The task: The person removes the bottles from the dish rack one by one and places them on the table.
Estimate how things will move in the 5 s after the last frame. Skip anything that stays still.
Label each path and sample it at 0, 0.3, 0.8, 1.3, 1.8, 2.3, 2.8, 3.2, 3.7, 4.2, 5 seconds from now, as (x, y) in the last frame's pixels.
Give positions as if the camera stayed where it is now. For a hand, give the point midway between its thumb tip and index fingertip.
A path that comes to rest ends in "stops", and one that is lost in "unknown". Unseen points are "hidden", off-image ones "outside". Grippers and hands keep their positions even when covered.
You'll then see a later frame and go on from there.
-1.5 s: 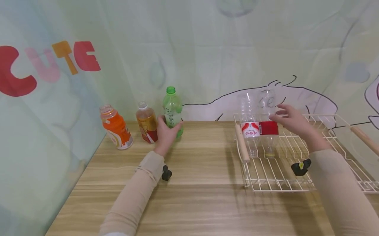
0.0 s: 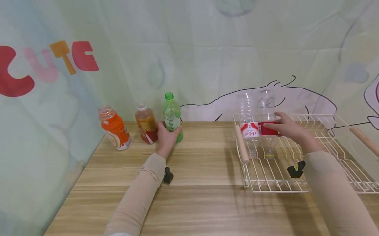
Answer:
clear bottle with red label and yellow neck ring: (268, 125) (269, 124) (273, 120) (279, 111) (279, 110) (267, 117) (256, 130) (250, 140) (242, 150) (239, 155) (235, 160)
left hand: (167, 124) (167, 124) (167, 121) (164, 116) (167, 111) (195, 116) (210, 128) (220, 138) (224, 147) (222, 150) (221, 156)
right hand: (261, 118) (261, 117) (268, 112) (274, 103) (273, 101) (261, 109) (248, 122) (239, 134) (231, 144) (226, 147) (223, 150)

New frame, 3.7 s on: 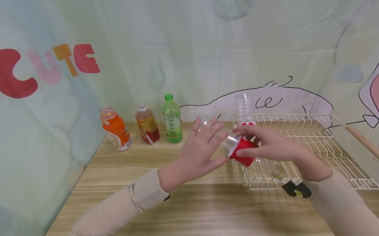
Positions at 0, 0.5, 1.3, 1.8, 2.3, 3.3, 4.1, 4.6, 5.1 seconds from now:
clear bottle with red label and yellow neck ring: (240, 149) (236, 153) (233, 158) (229, 156) (222, 150) (164, 126) (132, 130) (129, 134) (128, 136)
left hand: (222, 146) (220, 149) (220, 155) (217, 154) (209, 148) (157, 129) (129, 131) (125, 135) (123, 137)
right hand: (229, 143) (224, 146) (221, 149) (222, 144) (235, 124) (254, 108) (250, 113) (247, 116) (245, 118)

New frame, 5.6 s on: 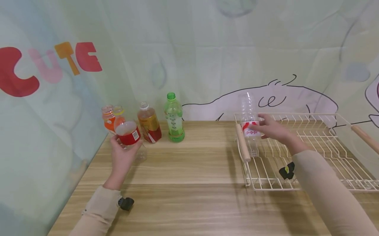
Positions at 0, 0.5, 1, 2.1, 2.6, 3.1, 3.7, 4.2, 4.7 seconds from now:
clear water bottle with red and white label: (250, 125) (251, 125) (255, 118) (251, 116) (243, 124) (236, 137) (228, 151) (223, 158) (220, 164)
left hand: (124, 136) (123, 135) (114, 132) (137, 124) (162, 131) (183, 140) (199, 149) (204, 155) (207, 162)
right hand: (245, 120) (245, 120) (249, 114) (245, 111) (238, 120) (229, 132) (219, 146) (214, 153) (212, 159)

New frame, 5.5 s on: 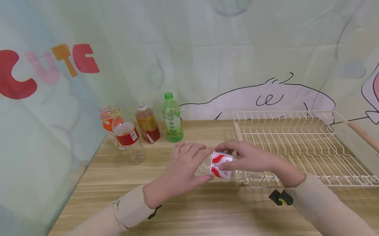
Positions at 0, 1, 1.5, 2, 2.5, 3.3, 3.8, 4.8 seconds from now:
clear water bottle with red and white label: (217, 165) (206, 155) (188, 139) (169, 130) (162, 131) (158, 132) stops
left hand: (206, 163) (196, 156) (179, 143) (162, 135) (156, 136) (153, 137) stops
right hand: (210, 158) (221, 134) (236, 124) (246, 126) (260, 131) (272, 156) (272, 173) (269, 183)

